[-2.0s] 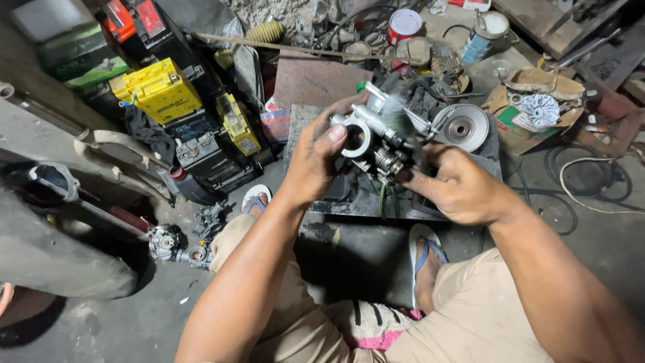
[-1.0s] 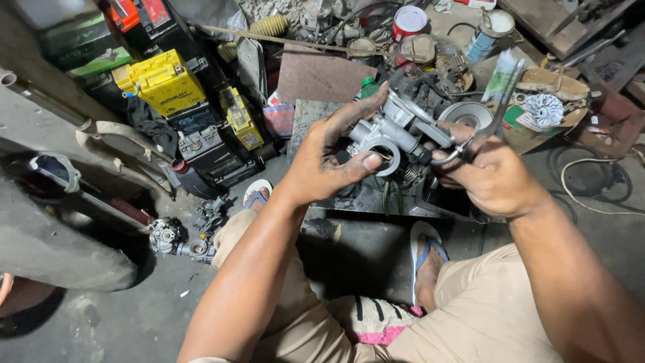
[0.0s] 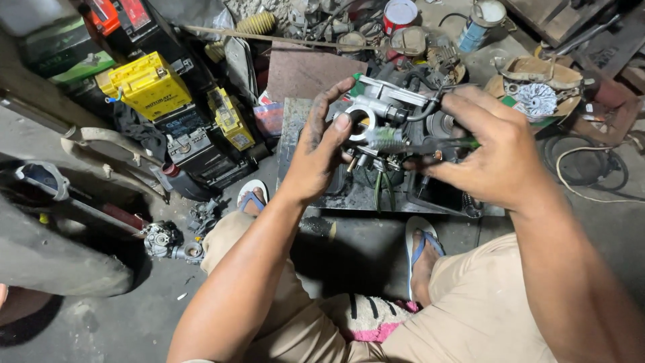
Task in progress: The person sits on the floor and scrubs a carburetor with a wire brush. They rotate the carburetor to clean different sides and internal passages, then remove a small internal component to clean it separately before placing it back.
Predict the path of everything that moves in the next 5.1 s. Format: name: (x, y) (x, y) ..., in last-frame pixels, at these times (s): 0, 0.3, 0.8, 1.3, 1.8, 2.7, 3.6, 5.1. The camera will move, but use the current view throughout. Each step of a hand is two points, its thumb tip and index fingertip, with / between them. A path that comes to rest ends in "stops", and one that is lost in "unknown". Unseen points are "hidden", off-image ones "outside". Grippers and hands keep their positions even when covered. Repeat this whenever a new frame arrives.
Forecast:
silver metal carburetor: (381, 123) (382, 125) (377, 128) (380, 146) (348, 120) (334, 108) (327, 99) (294, 144)
toothbrush with green and white bristles: (435, 145) (423, 167) (412, 199) (425, 222) (489, 92) (396, 131) (396, 117) (350, 167)
left hand: (345, 119)/(349, 83) (349, 124)/(355, 90) (346, 127)/(344, 85) (340, 126)/(361, 99) (297, 101)/(351, 108) (301, 105)/(312, 100) (333, 112)/(302, 103) (307, 171)/(266, 149)
right hand: (421, 161)/(445, 101) (420, 162)/(438, 96) (402, 169)/(441, 120) (422, 159)/(449, 142) (459, 125)/(475, 94) (411, 144)/(412, 122) (409, 132)/(412, 113) (351, 177)/(349, 161)

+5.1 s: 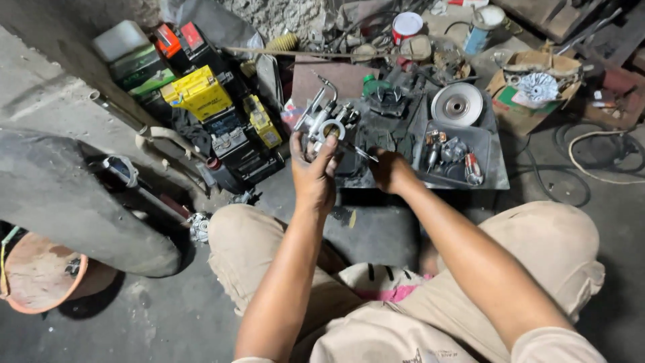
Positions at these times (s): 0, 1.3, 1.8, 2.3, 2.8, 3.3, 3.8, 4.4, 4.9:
silver metal carburetor: (324, 123) (321, 123) (319, 112) (318, 106) (311, 106) (308, 106) (313, 108) (309, 105) (318, 109)
toothbrush with green and white bristles: (369, 156) (382, 173) (373, 126) (374, 120) (368, 114) (370, 112) (372, 113) (372, 112) (368, 115)
left hand: (334, 139)/(304, 129) (330, 134)/(314, 130) (346, 121)/(319, 118) (336, 117)/(315, 119) (327, 113)/(310, 113) (328, 116)/(306, 113) (335, 118)/(313, 113) (330, 117)/(309, 113) (337, 120)/(317, 114)
right hand: (369, 163)/(369, 152) (389, 186)/(389, 169) (381, 136)/(384, 133) (381, 126)/(385, 126) (382, 126)/(385, 127) (386, 125)/(390, 124) (386, 125)/(392, 123) (387, 124)/(393, 121) (381, 126)/(386, 127)

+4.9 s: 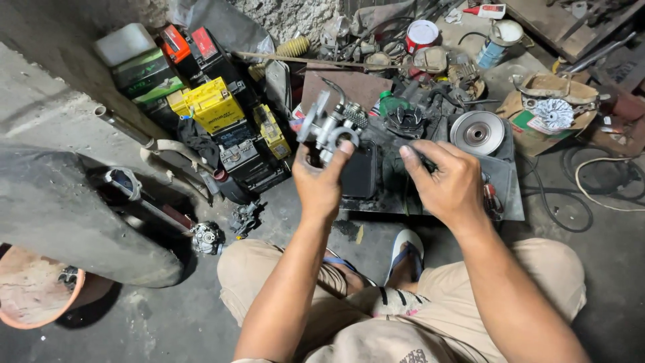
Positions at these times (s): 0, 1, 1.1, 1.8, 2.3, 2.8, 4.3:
toothbrush with green and white bristles: (389, 138) (389, 137) (386, 137) (384, 136) (394, 151) (394, 150) (413, 139)
left hand: (353, 142)/(329, 134) (347, 137)/(324, 131) (356, 142)/(331, 136) (335, 140)/(318, 137) (311, 137)/(326, 137) (332, 147)/(326, 143) (334, 139)/(331, 141)
right hand: (404, 151)/(409, 151) (405, 151)/(405, 153) (401, 149)/(399, 151) (404, 151)/(405, 151) (404, 158)/(404, 159) (408, 158)/(410, 160) (429, 155)/(430, 159)

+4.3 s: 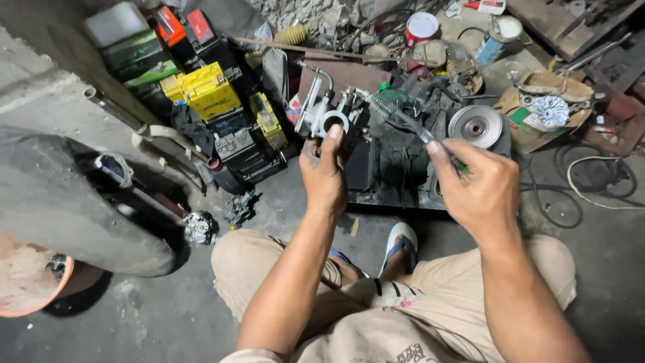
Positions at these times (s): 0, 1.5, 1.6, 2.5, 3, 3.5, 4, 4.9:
silver metal carburetor: (331, 115) (335, 128) (337, 126) (347, 127) (335, 115) (345, 120) (331, 120) (339, 130)
toothbrush with green and white bristles: (420, 131) (413, 149) (419, 144) (412, 148) (438, 150) (419, 145) (400, 143) (412, 155)
left hand: (339, 128)/(335, 130) (367, 144)/(328, 123) (368, 144)/(328, 121) (381, 150)/(337, 117) (357, 141)/(313, 103) (379, 149)/(325, 109) (363, 142)/(316, 114) (366, 158)/(323, 121)
right hand: (436, 148)/(436, 152) (429, 164)/(434, 164) (431, 161)/(435, 162) (431, 167)/(429, 165) (454, 168)/(451, 168) (437, 163)/(438, 157) (416, 162)/(417, 151) (436, 173)/(431, 168)

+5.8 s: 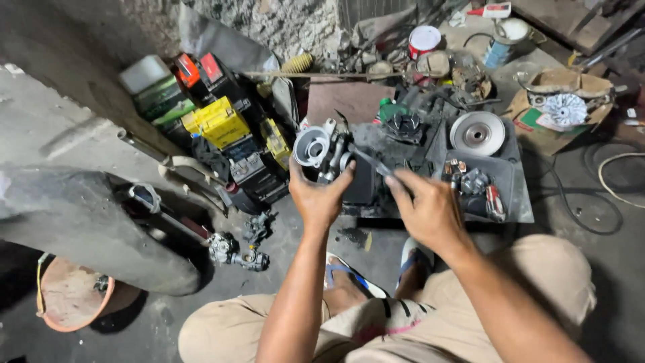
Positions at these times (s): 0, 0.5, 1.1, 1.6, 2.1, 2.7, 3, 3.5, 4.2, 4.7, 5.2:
silver metal carburetor: (322, 149) (330, 142) (329, 148) (337, 147) (337, 151) (333, 148) (337, 147) (338, 149) (340, 149) (352, 149) (351, 151)
toothbrush with green and white bristles: (378, 166) (404, 173) (383, 153) (369, 158) (364, 167) (388, 163) (368, 180) (397, 166) (399, 181) (370, 172) (387, 149)
left hand: (357, 165)/(313, 147) (359, 158)/(313, 131) (356, 167)/(312, 134) (356, 177)/(316, 137) (357, 178)/(318, 137) (349, 176)/(309, 134) (358, 177)/(306, 129) (362, 178)/(301, 130) (366, 178)/(298, 129) (373, 183)/(305, 130) (371, 179)/(298, 130)
right hand: (392, 182)/(394, 177) (418, 196)/(417, 192) (394, 166)/(395, 162) (384, 174)/(387, 167) (381, 180)/(381, 175) (409, 185)/(415, 174) (387, 197)/(394, 181) (418, 186)/(425, 172) (418, 202)/(429, 187) (387, 189)/(392, 177) (406, 167)/(411, 155)

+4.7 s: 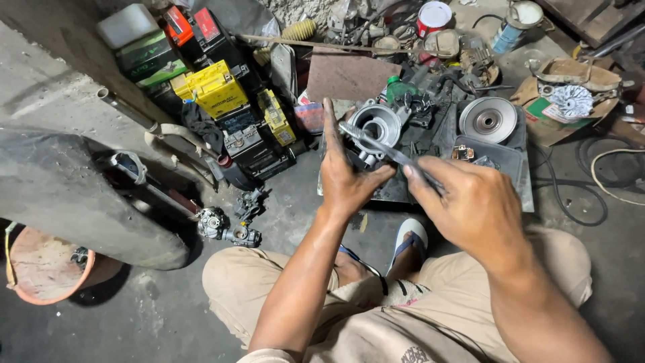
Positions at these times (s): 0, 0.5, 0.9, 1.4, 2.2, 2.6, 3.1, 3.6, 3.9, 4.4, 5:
toothbrush with green and white bristles: (395, 156) (417, 132) (416, 172) (395, 146) (408, 164) (433, 137) (425, 170) (433, 132) (422, 132) (424, 177) (446, 152)
left hand: (392, 169)/(325, 107) (391, 164)/(318, 107) (390, 162)/(315, 108) (393, 164)/(316, 107) (386, 163)/(310, 106) (385, 161)/(314, 106) (389, 163)/(315, 108) (392, 164)/(317, 105) (394, 162)/(317, 104) (386, 159)/(311, 101) (396, 161)/(321, 99)
right hand: (414, 176)/(419, 163) (437, 154)/(443, 141) (435, 193)/(441, 181) (414, 165)/(418, 152) (431, 186)/(438, 168) (451, 157)/(460, 145) (448, 193)/(457, 173) (453, 153)/(460, 138) (439, 153)/(447, 138) (449, 199)/(455, 181) (465, 177)/(472, 158)

